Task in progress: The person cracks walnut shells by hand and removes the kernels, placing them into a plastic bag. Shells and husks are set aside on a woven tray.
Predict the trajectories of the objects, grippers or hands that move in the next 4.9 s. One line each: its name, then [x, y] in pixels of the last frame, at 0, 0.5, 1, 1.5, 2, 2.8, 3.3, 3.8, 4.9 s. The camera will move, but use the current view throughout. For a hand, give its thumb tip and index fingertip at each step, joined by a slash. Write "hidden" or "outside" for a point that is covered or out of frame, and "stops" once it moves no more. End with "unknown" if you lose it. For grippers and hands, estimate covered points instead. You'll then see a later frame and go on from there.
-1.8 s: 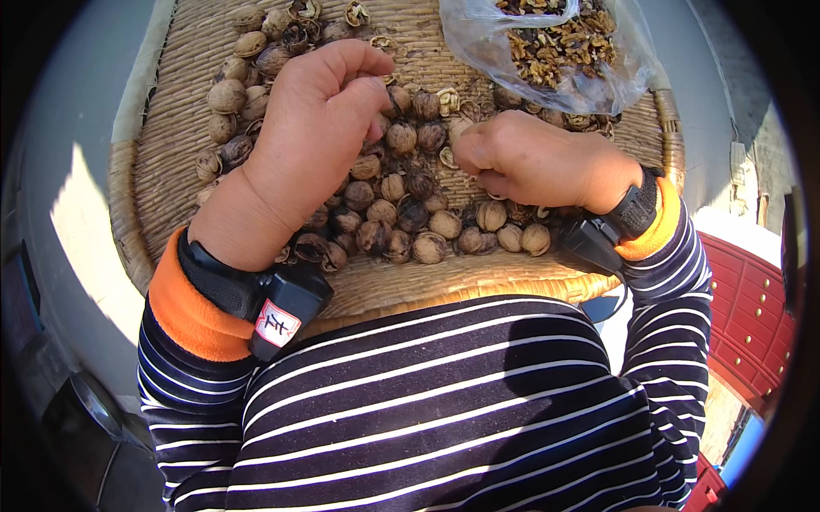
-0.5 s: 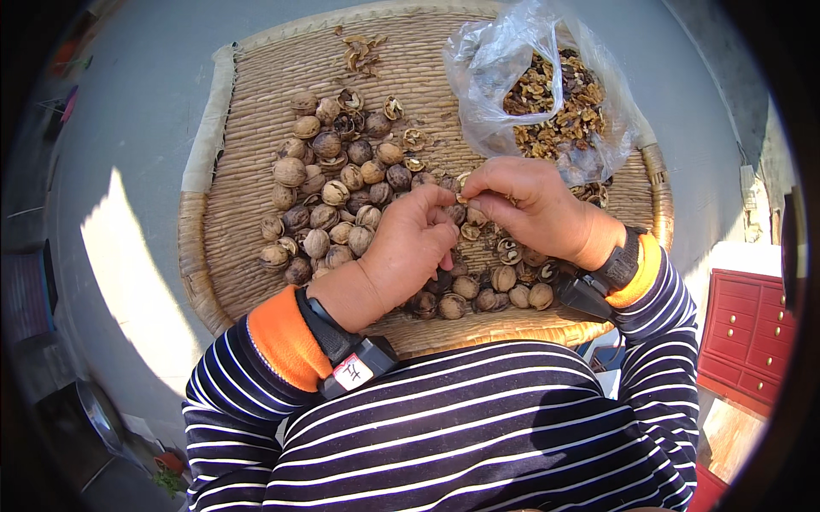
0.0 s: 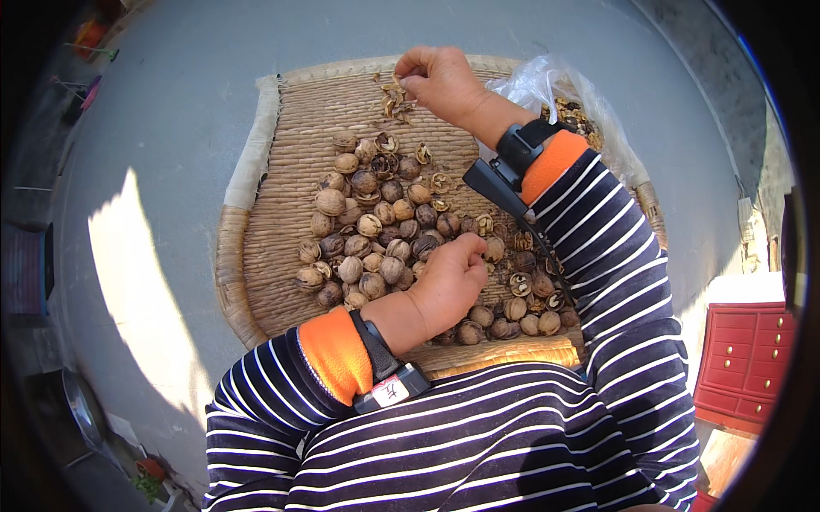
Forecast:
cracked walnut: hidden [556, 262] [556, 262] [555, 266] [538, 265] [500, 261] [498, 253] [489, 257] [487, 243]
left hand: [483, 271]/[483, 251] [464, 252]/[472, 230] [462, 253]/[466, 235] [463, 253]/[471, 240] [469, 257]/[478, 248] [494, 267]/[509, 248] [480, 242]/[499, 244] [475, 236]/[494, 245] [473, 241]/[489, 240]
right hand: [405, 80]/[398, 73] [526, 211]/[512, 200] [564, 245]/[555, 232] [577, 273]/[566, 255] [568, 271]/[562, 266] [516, 256]/[500, 246] [519, 239]/[500, 242] [515, 254]/[500, 249] [488, 264]/[474, 232]

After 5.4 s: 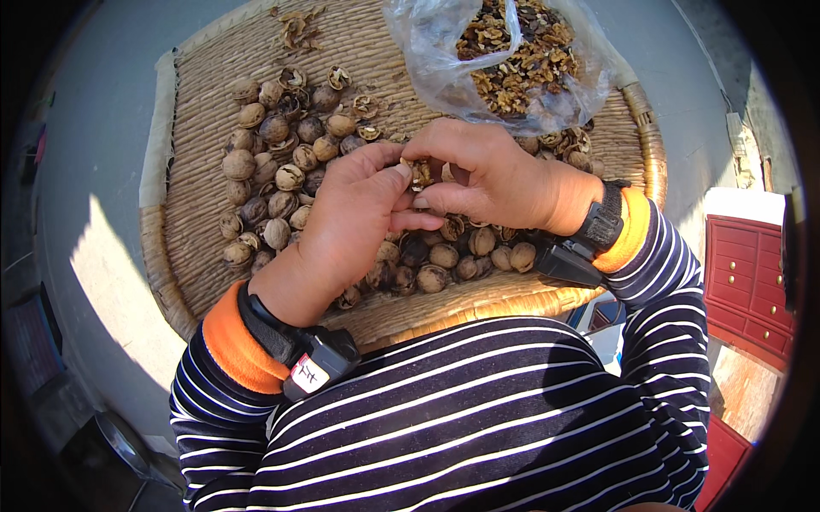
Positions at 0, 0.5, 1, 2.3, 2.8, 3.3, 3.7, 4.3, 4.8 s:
cracked walnut: [422, 173] [421, 156] [430, 163] [427, 168] [428, 162] [426, 161] [407, 149] [407, 145] [401, 155]
golden walnut kernel: hidden hidden hidden [465, 168] [475, 172] [487, 178] [468, 179] [468, 164] [475, 147]
left hand: [406, 164]/[424, 152] [401, 153]/[425, 147] [415, 165]/[424, 167] [428, 176]/[434, 164] [430, 164]/[443, 164] [425, 165]/[440, 152] [419, 165]/[414, 120] [407, 159]/[413, 120] [383, 131]/[427, 146]
right hand: [429, 196]/[411, 157] [439, 164]/[425, 145] [438, 173]/[412, 149] [435, 197]/[432, 152] [440, 176]/[418, 146] [444, 152]/[413, 145] [428, 141]/[413, 142] [438, 131]/[423, 134] [422, 166]/[414, 161]

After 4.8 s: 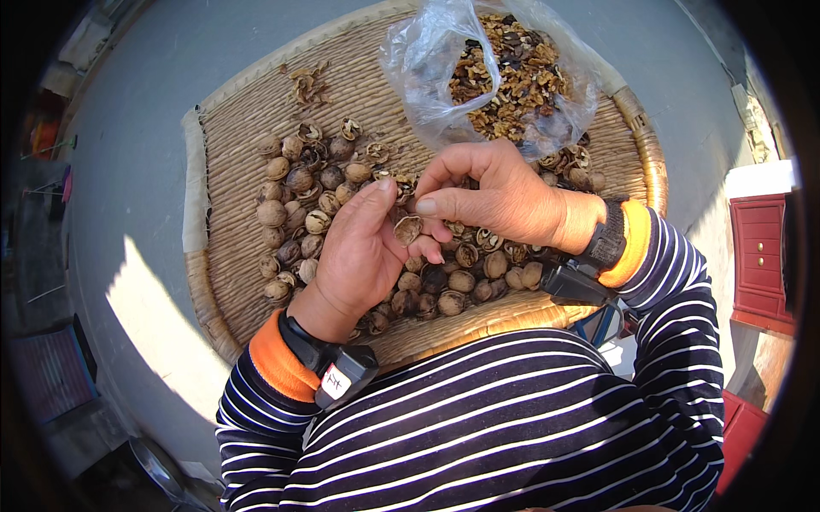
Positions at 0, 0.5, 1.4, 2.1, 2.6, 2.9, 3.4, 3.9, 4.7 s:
cracked walnut: [407, 198] [425, 206] [432, 204] [423, 197] [423, 213] [431, 227] [432, 239] [435, 223] [430, 230]
golden walnut kernel: [469, 184] [469, 190] hidden [453, 189] hidden hidden hidden hidden hidden
empty walnut shell piece: [407, 230] [408, 249] [403, 249] [405, 237] hidden hidden hidden hidden hidden
left hand: [390, 178]/[431, 187] [412, 193]/[440, 187] [410, 195]/[431, 186] [403, 191]/[427, 171] [435, 213]/[445, 199] [443, 226]/[453, 213] [442, 241]/[452, 226] [440, 225]/[443, 216] [440, 230]/[444, 212]
right hand: [425, 207]/[418, 203] [437, 224]/[427, 195] [443, 193]/[433, 189] [436, 213]/[433, 186] [441, 225]/[412, 204] [457, 228]/[421, 219] [458, 239]/[421, 229] [460, 227]/[424, 212] [452, 233]/[421, 215]

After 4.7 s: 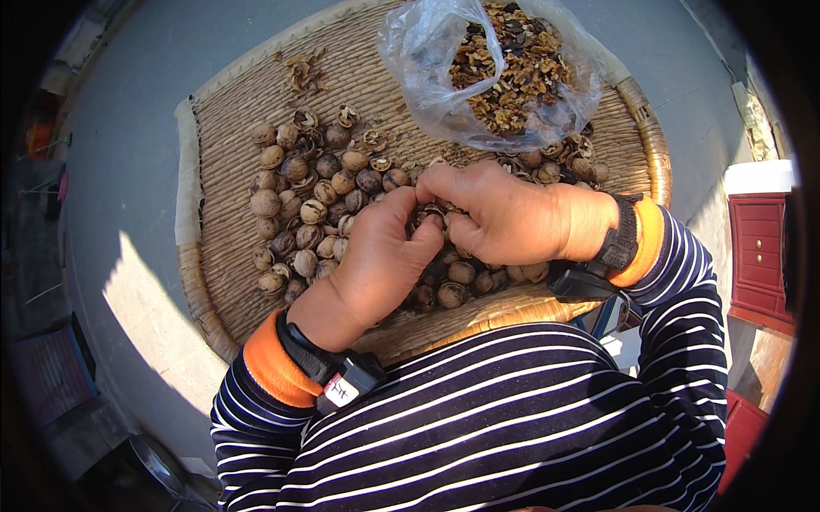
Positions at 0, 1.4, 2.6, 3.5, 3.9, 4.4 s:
cracked walnut: [430, 219] [430, 194] [428, 202] [431, 220] [432, 218] [438, 220]
empty walnut shell piece: hidden [402, 252] [404, 259] [408, 270] stops
left hand: [440, 218]/[445, 200] [413, 194]/[441, 190] [413, 187]/[452, 203] [426, 197]/[465, 223] [426, 196]/[463, 219] [424, 191]/[463, 214]
right hand: [453, 221]/[421, 203] [452, 191]/[438, 176] [458, 212]/[450, 200] [464, 229]/[457, 210] [470, 226]/[464, 213] [469, 221]/[458, 208]

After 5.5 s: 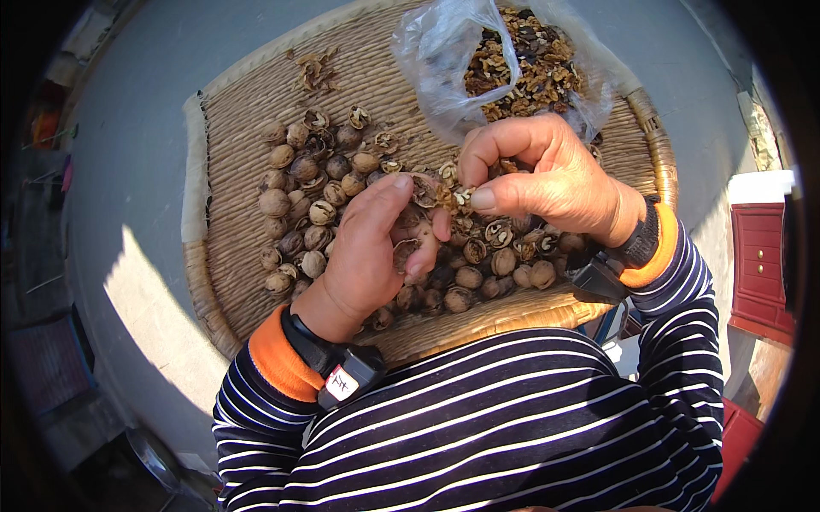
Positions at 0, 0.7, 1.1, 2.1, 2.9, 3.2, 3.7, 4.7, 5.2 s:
cracked walnut: [425, 193] [437, 200] [436, 195] [439, 201] [447, 211] [448, 215] [452, 229] [459, 225] [457, 224]
golden walnut kernel: [507, 166] [534, 84] hidden hidden hidden hidden hidden hidden hidden
left hand: [401, 176]/[437, 192] [417, 187]/[447, 192] [415, 188]/[446, 178] [425, 202]/[450, 179] [421, 191]/[451, 189] [426, 192]/[454, 196] [432, 199]/[455, 204] [442, 214]/[456, 202] [446, 214]/[455, 205]
right hand: [483, 193]/[474, 185] [563, 23]/[542, 20] [493, 163]/[480, 158] [497, 160]/[491, 212] [468, 217]/[462, 197] [466, 228]/[457, 206] [476, 233]/[464, 221] [475, 217]/[458, 204] [470, 216]/[460, 202]

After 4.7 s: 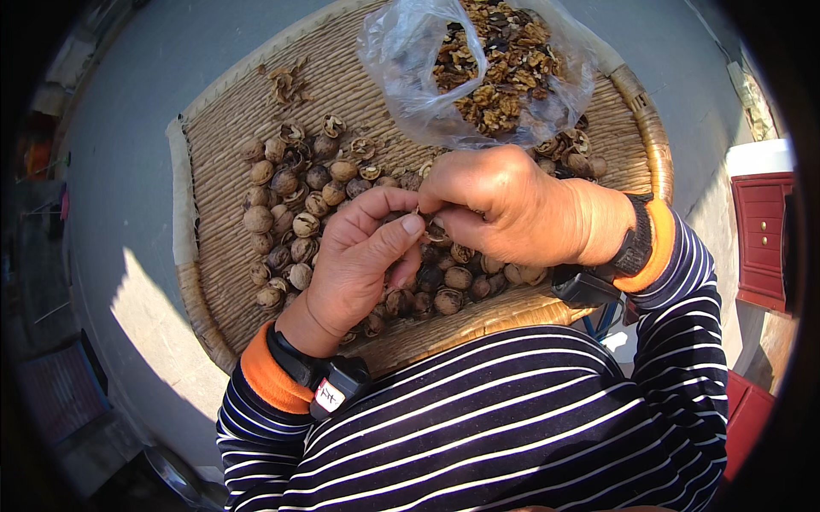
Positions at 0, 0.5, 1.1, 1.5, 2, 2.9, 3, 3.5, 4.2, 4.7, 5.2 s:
cracked walnut: [434, 228] [432, 227] [422, 221] [425, 222] [413, 207] [406, 205] [406, 207] [409, 207] [400, 195] [387, 189] [376, 183]
left hand: [415, 218]/[431, 204] [420, 218]/[431, 208] [429, 233]/[420, 205] [431, 234]/[420, 205] [415, 226]/[408, 195] [408, 234]/[385, 189] [411, 236]/[388, 191] [416, 241]/[402, 197] [404, 212]/[401, 168] [373, 200]/[367, 163] [370, 189]/[370, 156]
right hand: [451, 218]/[431, 207] [446, 217]/[432, 204] [440, 209]/[425, 191] [445, 210]/[430, 194] [461, 222]/[448, 178] [448, 208]/[438, 168] [442, 208]/[431, 173] [433, 204]/[428, 181] [408, 183]/[399, 180] [382, 180]/[375, 184] [385, 166]/[374, 176]

